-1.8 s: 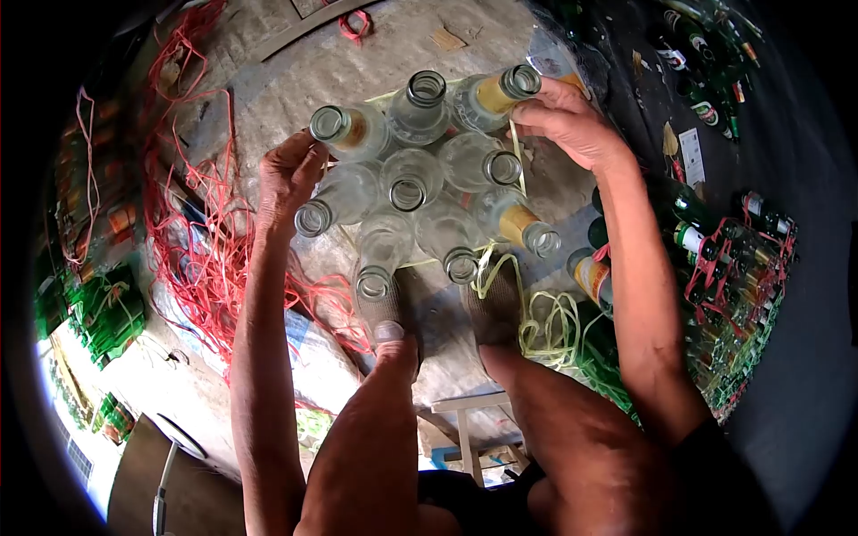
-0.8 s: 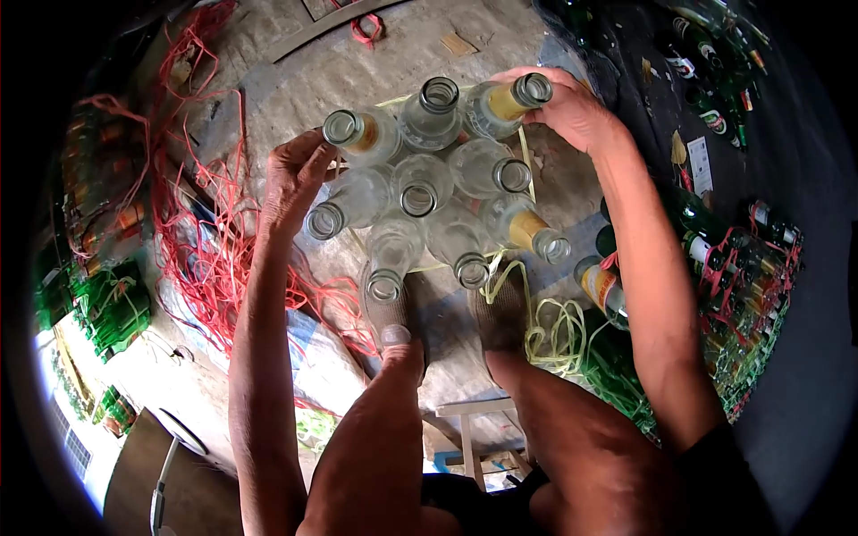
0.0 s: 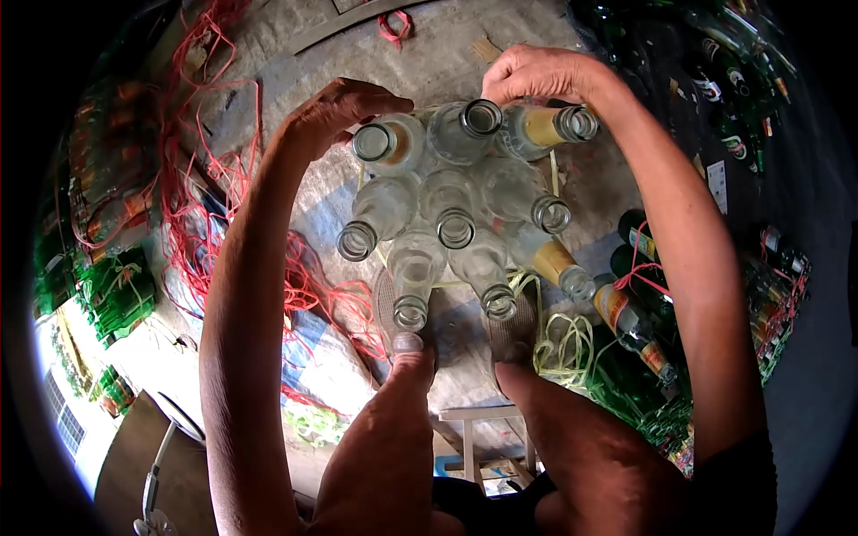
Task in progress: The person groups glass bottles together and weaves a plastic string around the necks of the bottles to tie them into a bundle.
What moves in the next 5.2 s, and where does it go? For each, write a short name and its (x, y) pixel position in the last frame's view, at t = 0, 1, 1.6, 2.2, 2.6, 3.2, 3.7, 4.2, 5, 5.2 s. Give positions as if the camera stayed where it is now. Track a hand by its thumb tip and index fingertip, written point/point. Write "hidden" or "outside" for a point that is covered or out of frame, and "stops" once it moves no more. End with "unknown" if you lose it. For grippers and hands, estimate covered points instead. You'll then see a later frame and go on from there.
left hand: (396, 115)/(401, 108) (355, 159)/(358, 144) (358, 162)/(360, 144) (348, 209)/(354, 198) (366, 234)/(363, 220) (374, 236)/(377, 238) (381, 258)/(387, 249) (435, 288)/(406, 269) (440, 274)/(409, 255) (435, 276)/(409, 264)
right hand: (486, 110)/(493, 112) (561, 143)/(540, 128) (548, 143)/(539, 131) (545, 201)/(537, 200) (558, 211)/(544, 205) (558, 217)/(547, 207) (565, 224)/(548, 221) (514, 279)/(542, 238) (505, 264)/(528, 241) (507, 269)/(530, 241)

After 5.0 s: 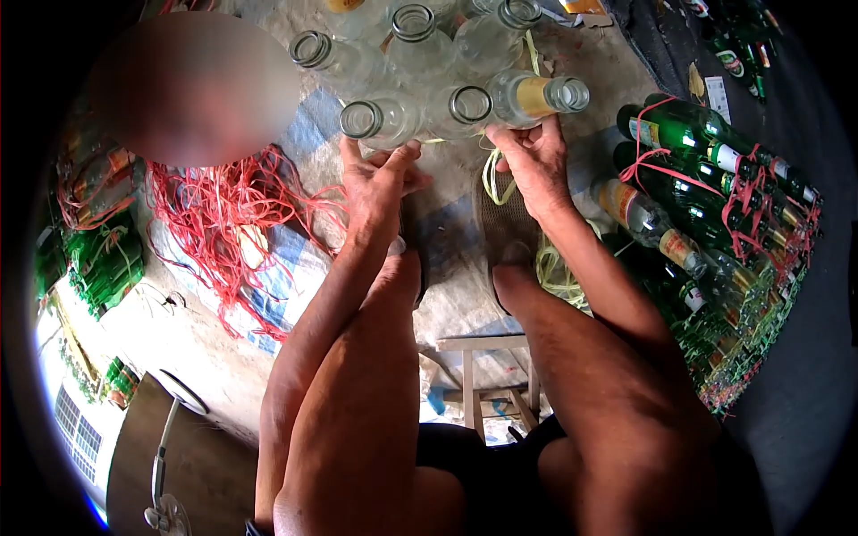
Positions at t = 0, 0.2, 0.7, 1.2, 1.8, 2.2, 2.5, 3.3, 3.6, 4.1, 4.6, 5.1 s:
yellow-green plastic string: (488, 137) (491, 137) (506, 130) (505, 134) (503, 132) (490, 165) (496, 169) (502, 140) (510, 144) stops
left hand: (416, 143)/(383, 132) (411, 144)/(383, 143) (341, 117)/(353, 109) (358, 121)/(353, 113) (319, 68)/(331, 67) (331, 48)/(341, 51) (335, 48)/(341, 53) outside/(345, 6) outside/(367, 0) (360, 12)/(376, 7) (360, 6)/(369, 7) (329, 35)/(338, 41)
right hand: (490, 129)/(515, 111) (493, 135)/(517, 112) (547, 72)/(539, 83) (535, 78)/(529, 87) (531, 8)/(522, 11) (522, 6)/(516, 8) (518, 10)/(519, 15) outside outside outside outside outside

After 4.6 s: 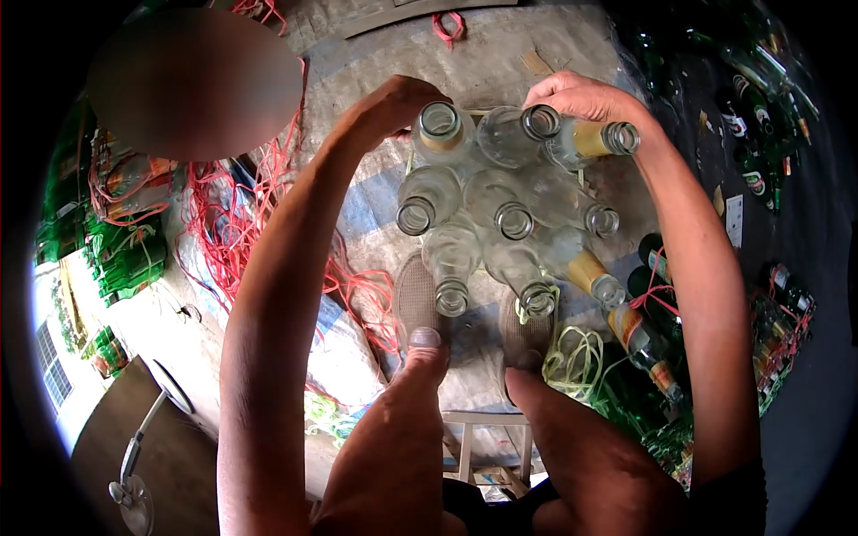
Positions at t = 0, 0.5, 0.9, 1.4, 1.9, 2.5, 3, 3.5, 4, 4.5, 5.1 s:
yellow-green plastic string: (552, 288) (550, 293) (544, 277) (542, 275) (543, 272) (544, 269) (547, 270) (546, 271) (537, 272) stops
left hand: (440, 110)/(447, 109) (410, 144)/(415, 147) (413, 151)/(416, 150) (407, 177)/(409, 167) (408, 181)/(406, 165) (394, 199)/(401, 193) (418, 236)/(424, 234) (422, 245)/(428, 248) (469, 274)/(469, 278) (470, 263)/(477, 267) (438, 264)/(440, 270)
right hand: (528, 117)/(525, 119) (536, 112)/(537, 115) (538, 106)/(531, 107) (585, 143)/(572, 136) (578, 163)/(572, 149) (570, 183)/(566, 182) (578, 239)/(576, 218) (585, 234)/(573, 231) (541, 277)/(562, 253) (534, 267)/(551, 256) (571, 260)/(567, 253)

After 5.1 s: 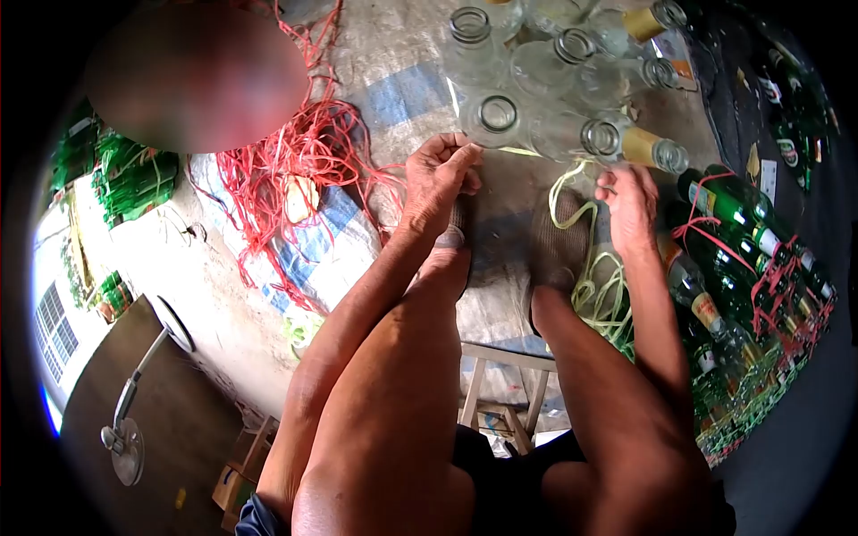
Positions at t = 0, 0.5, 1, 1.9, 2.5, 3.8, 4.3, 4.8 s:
yellow-green plastic string: (579, 162) (583, 164) (588, 163) (585, 162) (577, 166) (571, 184) (574, 197) (603, 194)
left hand: (474, 142)/(475, 152) (452, 113)/(459, 115) (459, 117)/(464, 118) (458, 132)/(466, 125) (498, 151)/(496, 163) (455, 97)/(459, 102) (448, 34)/(453, 36) (454, 18)/(460, 24)
right hand: (616, 165)/(611, 159) (632, 137)/(624, 137) (618, 132)/(618, 132) (619, 147)/(615, 140) (581, 161)/(598, 153) (617, 101)/(615, 112) (637, 41)/(626, 47) (589, 14)/(582, 20)

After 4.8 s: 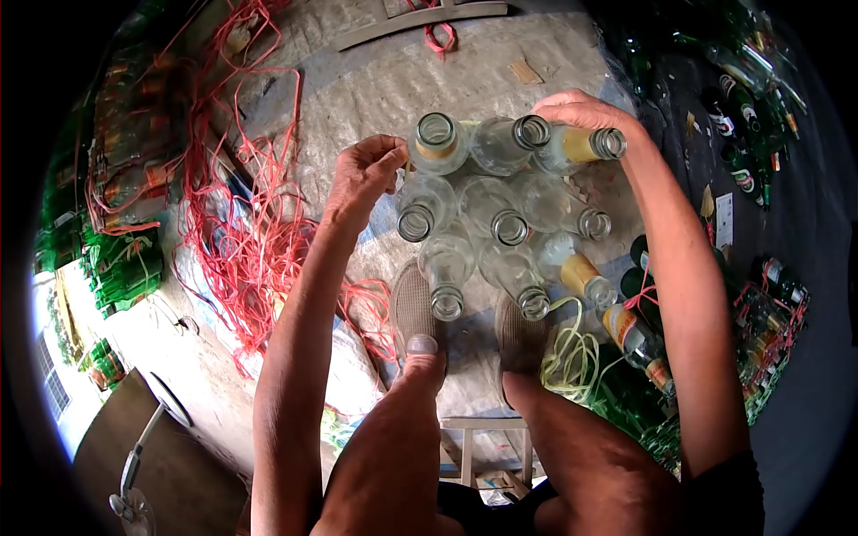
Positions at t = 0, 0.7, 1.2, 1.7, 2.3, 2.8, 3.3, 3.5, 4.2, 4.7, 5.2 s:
yellow-green plastic string: (550, 306) (549, 302) (546, 310) (540, 309) (534, 279) (538, 278) (542, 282) (542, 281) (555, 326) stops
left hand: (404, 149)/(410, 152) (405, 153)/(410, 152) (406, 156)/(411, 154) (406, 165)/(411, 162) (398, 169)/(403, 159) (391, 183)/(393, 176) (417, 241)/(413, 223) (418, 242)/(412, 228) (482, 360)/(492, 337) (524, 309)/(535, 267) (494, 315)/(527, 283)
right hand: (533, 119)/(527, 122) (518, 125)/(521, 129) (529, 123)/(525, 124) (572, 129)/(556, 126) (561, 135)/(546, 126) (572, 167)/(563, 169) (570, 239)/(560, 231) (571, 242)/(560, 232) (617, 247)/(613, 236) (622, 258)/(620, 245) (633, 256)/(632, 245)

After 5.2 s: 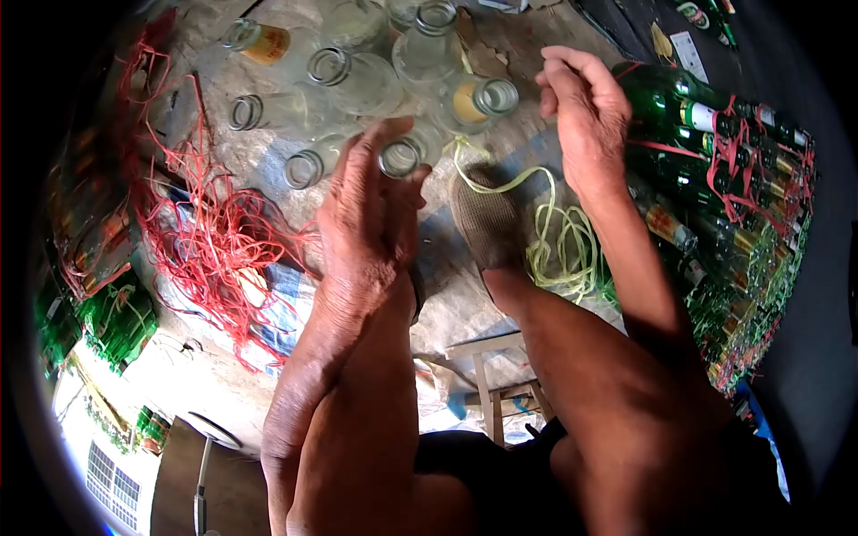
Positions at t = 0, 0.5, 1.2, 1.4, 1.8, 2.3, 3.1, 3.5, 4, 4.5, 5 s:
clear glass bottle: (353, 20) (353, 20) (349, 11) (345, 12) (343, 5) outside stops
clear glass bottle: (351, 78) (351, 78) (351, 78) (351, 78) (351, 78) (349, 79) (348, 67) (344, 56) (351, 54) stops
left hand: (385, 181)/(398, 123) (418, 190)/(401, 125) (419, 190)/(401, 123) (415, 188)/(397, 122) (410, 188)/(396, 124) (418, 189)/(397, 129) (412, 187)/(398, 124) (420, 186)/(400, 126) (425, 180)/(402, 128) (425, 173)/(411, 129) (425, 183)/(399, 139)
right hand: (550, 65)/(544, 54) outside (309, 3)/outside (306, 2)/outside outside (319, 79)/(312, 39) (323, 61)/(303, 27) (304, 51)/(299, 19) (366, 38)/(323, 1) (727, 248)/(745, 208) (682, 251)/(692, 239)

